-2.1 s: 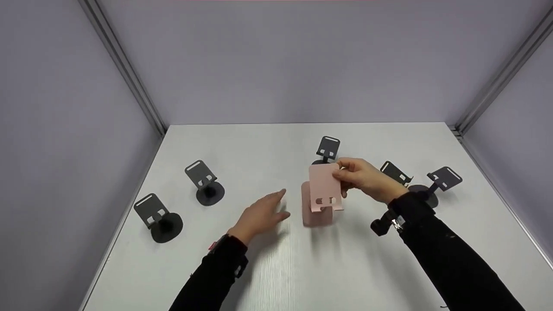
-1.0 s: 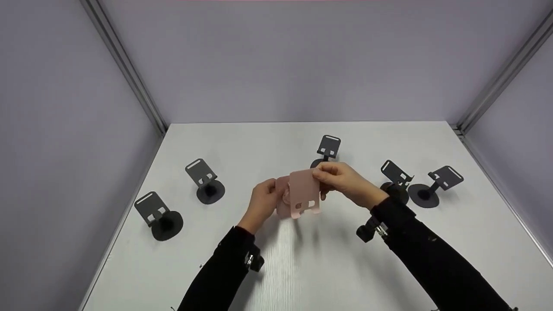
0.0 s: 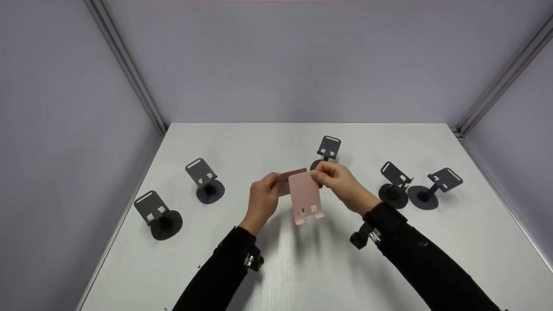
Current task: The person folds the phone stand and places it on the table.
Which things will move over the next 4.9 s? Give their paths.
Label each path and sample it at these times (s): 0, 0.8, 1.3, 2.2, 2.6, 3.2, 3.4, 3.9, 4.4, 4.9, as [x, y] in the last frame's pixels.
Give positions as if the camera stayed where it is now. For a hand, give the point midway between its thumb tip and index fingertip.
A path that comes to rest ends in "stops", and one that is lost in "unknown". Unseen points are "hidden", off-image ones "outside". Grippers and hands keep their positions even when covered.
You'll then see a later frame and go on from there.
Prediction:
pink phone stand: [302, 194] [303, 197] [301, 195] [289, 185] [288, 185] [290, 186] [290, 187] [292, 189] stops
left hand: [283, 181] [286, 181] [284, 180] [274, 175] [273, 175] [272, 176] [273, 176] [277, 178] [279, 179] [284, 181]
right hand: [313, 178] [309, 182] [307, 182] [307, 199] [307, 202] [309, 202] [309, 202] [309, 206] [309, 209] [309, 211]

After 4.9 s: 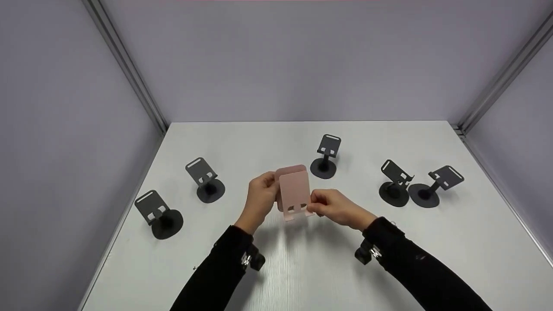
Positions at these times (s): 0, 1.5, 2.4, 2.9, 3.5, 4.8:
pink phone stand: [294, 191] [296, 196] [302, 205] [323, 213] [341, 231] [343, 235]
left hand: [284, 179] [286, 184] [295, 196] [279, 199] [258, 210] [256, 212]
right hand: [309, 210] [310, 215] [315, 205] [334, 211] [352, 228] [354, 234]

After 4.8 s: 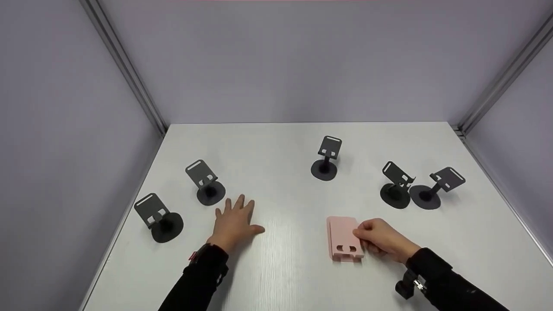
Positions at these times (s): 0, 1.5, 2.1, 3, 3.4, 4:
right hand: [355, 237] [387, 182] [392, 173] [393, 169] stops

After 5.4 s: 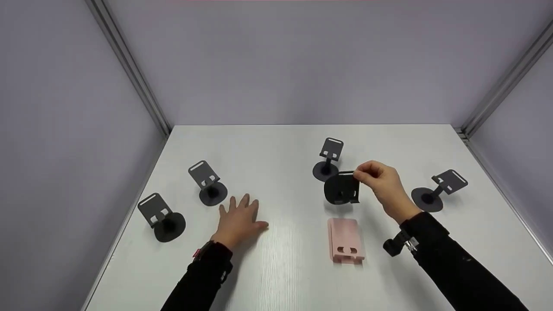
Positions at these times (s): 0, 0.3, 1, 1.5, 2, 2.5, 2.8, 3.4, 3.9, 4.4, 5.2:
black phone stand with round base: [342, 187] [333, 189] [314, 195] [308, 197] [301, 197] [296, 195] [295, 195] [295, 195] [297, 196] [300, 200] [306, 205]
left hand: [261, 213] [277, 205] [296, 192] [296, 197] [289, 192] [283, 187] [282, 187] [283, 187] [283, 187] [286, 188] [291, 191]
right hand: [353, 173] [346, 175] [327, 181] [322, 185] [318, 196] [314, 204] [314, 205] [315, 204] [315, 202] stops

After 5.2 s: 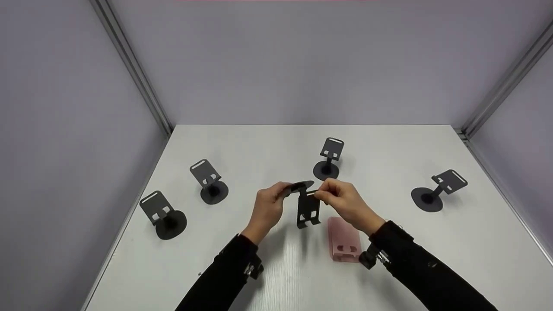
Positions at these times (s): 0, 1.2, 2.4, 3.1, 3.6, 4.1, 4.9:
black phone stand with round base: [306, 203] [310, 206] [302, 199] stops
right hand: [316, 197] [316, 197] [311, 201] [309, 208] stops

